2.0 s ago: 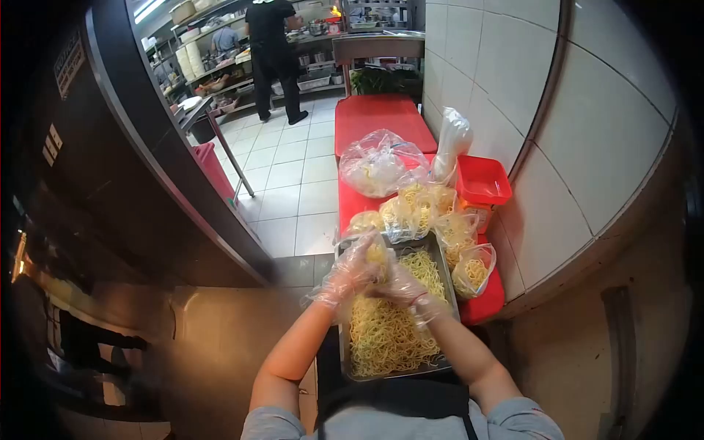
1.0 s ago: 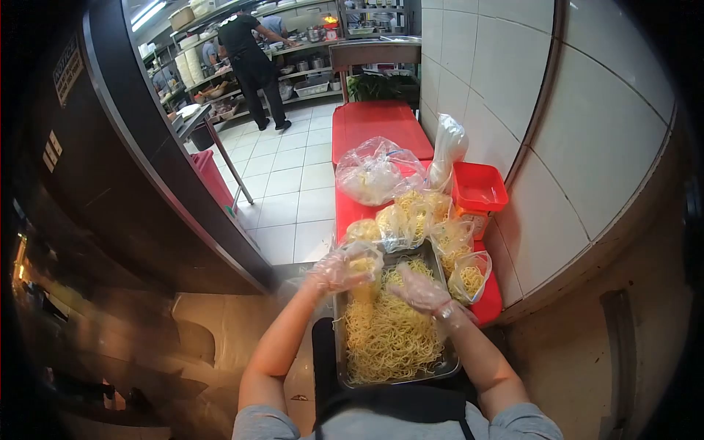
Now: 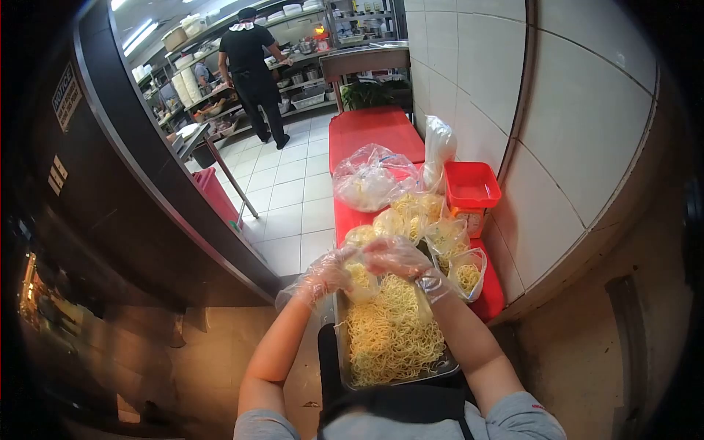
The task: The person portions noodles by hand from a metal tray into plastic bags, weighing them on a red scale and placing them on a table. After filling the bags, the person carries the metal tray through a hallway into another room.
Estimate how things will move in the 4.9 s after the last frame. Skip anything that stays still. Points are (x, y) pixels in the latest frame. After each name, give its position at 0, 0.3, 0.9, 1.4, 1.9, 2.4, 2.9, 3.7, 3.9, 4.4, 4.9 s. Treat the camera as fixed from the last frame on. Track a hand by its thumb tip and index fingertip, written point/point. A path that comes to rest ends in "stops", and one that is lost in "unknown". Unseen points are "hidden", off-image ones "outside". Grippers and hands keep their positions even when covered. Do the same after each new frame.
clear plastic noodle bag: (360, 278) (354, 277) (464, 165) (475, 186) (475, 189) (421, 201) (379, 278) (363, 273) (365, 283) (362, 281) (370, 282)
left hand: (343, 274)/(357, 250) (337, 275)/(347, 250) (459, 137)/(457, 118) (459, 195)/(457, 169) (463, 197)/(471, 177) (400, 177)/(405, 149) (365, 278)/(366, 244) (363, 284)/(360, 252) (355, 289)/(356, 253) (350, 289)/(350, 254) (375, 299)/(370, 262)
right hand: (367, 259)/(365, 255) (381, 299)/(384, 271) unknown

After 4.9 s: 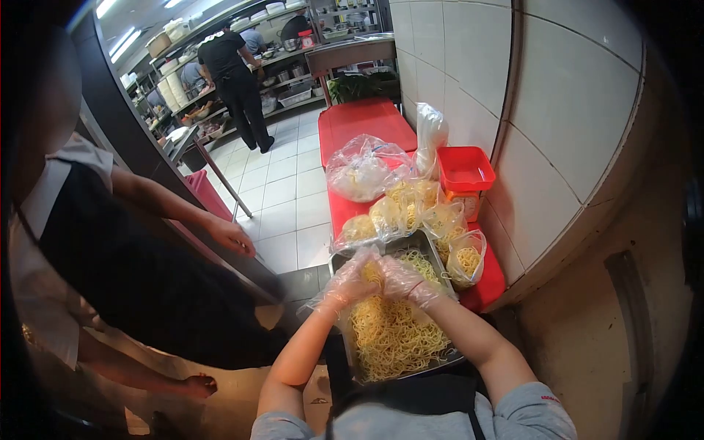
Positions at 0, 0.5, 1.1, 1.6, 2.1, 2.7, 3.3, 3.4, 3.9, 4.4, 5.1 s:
clear plastic noodle bag: (371, 271) (372, 284) (364, 274) (364, 271) (453, 162) (478, 172) (468, 172) (482, 157) (362, 167) (358, 199) (358, 199)
left hand: (377, 288)/(370, 251) (373, 277)/(369, 271) (350, 271)/(347, 252) (344, 281)/(346, 251) (437, 134)/(448, 110) (446, 198)/(458, 177) (456, 170)/(459, 157) (475, 148)/(477, 138) (370, 139)/(369, 124) (324, 186)/(315, 171) (347, 191)/(355, 194)
right hand: (384, 285)/(376, 248) (378, 273)/(380, 272) (413, 308)/(406, 272) (382, 251)/(385, 238) (396, 300)/(401, 276) (405, 296)/(404, 275) (397, 298)/(399, 274) (396, 298)/(399, 274) (397, 300)/(400, 273) (396, 300)/(400, 273) (418, 144)/(434, 128)

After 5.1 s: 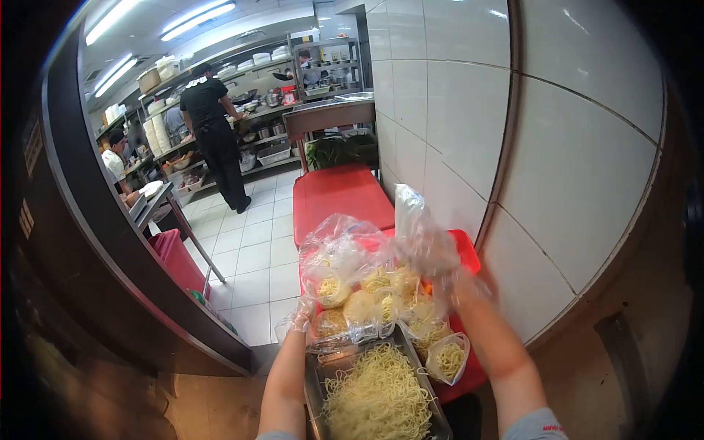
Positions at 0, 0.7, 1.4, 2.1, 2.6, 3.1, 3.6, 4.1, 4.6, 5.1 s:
clear plastic noodle bag: (416, 229) (419, 197) (396, 197) (328, 355) (321, 362) (315, 369) (309, 366) (306, 359) (293, 355) (304, 357)
left hand: (319, 280)/(327, 281) (254, 370)/(274, 364) (302, 367)/(300, 350) (312, 364)/(305, 357) (303, 387)/(309, 367) (316, 394)/(295, 376) (311, 395)/(293, 379) (310, 390)/(301, 380) (289, 383)/(278, 360) (293, 382)/(289, 357)
right hand: (395, 244)/(414, 223) (416, 172)/(419, 165) (423, 160)/(412, 174) (348, 366)/(357, 326) (348, 376)/(343, 350) (354, 392)/(351, 372) (359, 357)/(363, 349) (366, 396)/(356, 363) (373, 382)/(362, 366) (355, 396)/(348, 366)

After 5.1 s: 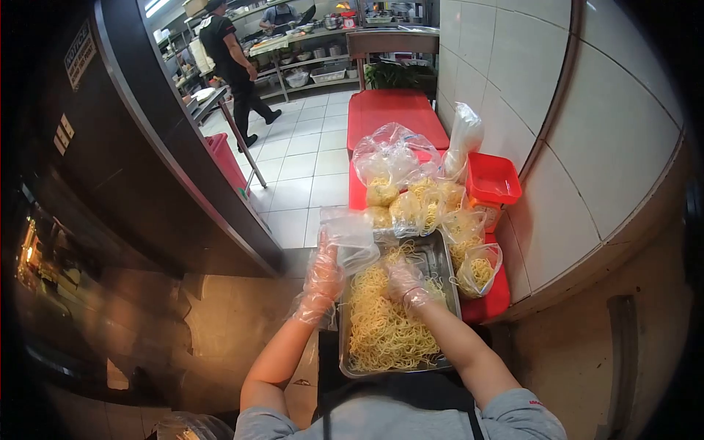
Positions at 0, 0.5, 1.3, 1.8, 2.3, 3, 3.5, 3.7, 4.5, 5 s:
clear plastic noodle bag: (350, 239) (383, 230) (389, 249) (380, 260) (373, 263) (377, 264) (378, 268) (367, 267) (375, 267) (382, 264)
left hand: (334, 264)/(336, 237) (379, 263)/(400, 233) (385, 282)/(390, 247) (372, 272)/(380, 241) (383, 287)/(395, 257) (396, 259)/(388, 260) (374, 270)/(374, 243) (360, 261)/(357, 246) (371, 266)/(373, 240) (381, 251)/(379, 238)
right hand: (386, 294)/(385, 262) (413, 281)/(402, 278) (384, 266)/(388, 258) (388, 275)/(397, 245) (386, 291)/(397, 273) (403, 288)/(405, 288) (396, 294)/(405, 253) (377, 277)/(379, 248) (450, 239)/(445, 231) (438, 234)/(431, 233)

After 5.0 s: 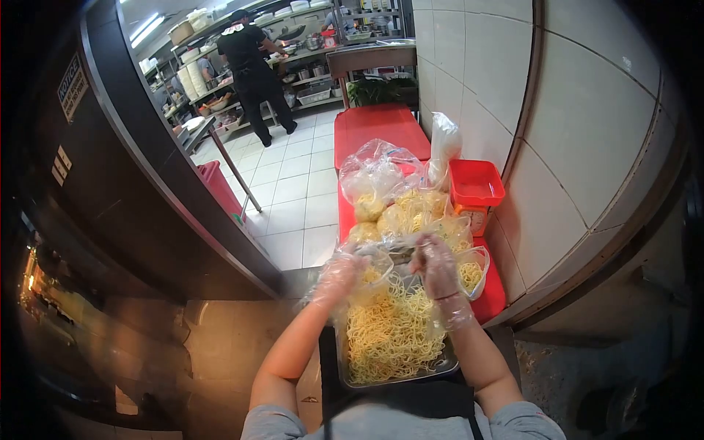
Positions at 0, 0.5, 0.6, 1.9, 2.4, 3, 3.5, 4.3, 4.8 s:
clear plastic noodle bag: (370, 276) (370, 272) (378, 254) (489, 188) (491, 163) (371, 264) (374, 282) (375, 277) (376, 285)
left hand: (368, 265)/(367, 252) (354, 264)/(370, 245) (373, 240)/(391, 217) (453, 205)/(462, 196) (481, 145)/(479, 123) (358, 268)/(364, 240) (365, 283)/(366, 253) (364, 288)/(371, 259) (361, 284)/(369, 258)
right hand: (419, 243)/(413, 243) (389, 307)/(393, 279) (388, 313)/(394, 287) (389, 310)/(389, 290) (395, 308)/(389, 290) (407, 221)/(404, 216) (368, 272)/(369, 269) (382, 259)/(375, 252) (374, 276)/(369, 272)

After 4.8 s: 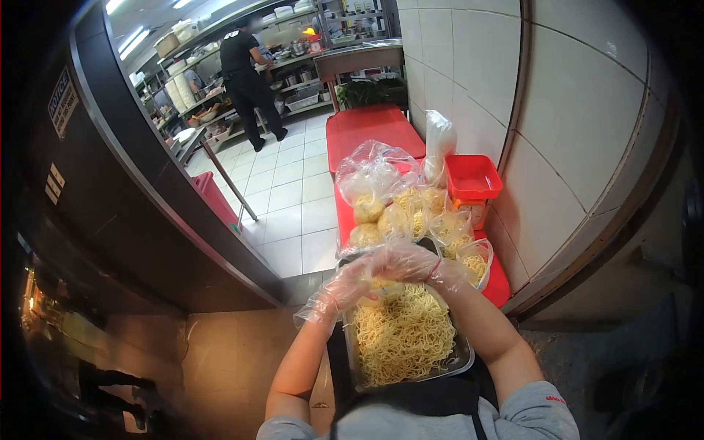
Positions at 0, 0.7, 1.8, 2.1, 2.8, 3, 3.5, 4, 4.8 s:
clear plastic noodle bag: (383, 285) (381, 276) (480, 159) (489, 165) (489, 180) (488, 176) (409, 155) (389, 197) (387, 193)
left hand: (368, 285)/(373, 259) (371, 287)/(370, 251) (462, 134)/(469, 111) (474, 162)/(482, 139) (469, 191)/(465, 176) (487, 178)/(484, 172) (417, 116)/(418, 110) (382, 208)/(384, 192) (351, 304)/(341, 281)
right hand: (381, 276)/(376, 272) (370, 245)/(370, 246) (406, 300)/(405, 282) (405, 296)/(404, 280) (406, 297)/(406, 281) (401, 295)/(400, 278) (405, 297)/(403, 279) (399, 305)/(403, 278) (444, 138)/(449, 132)

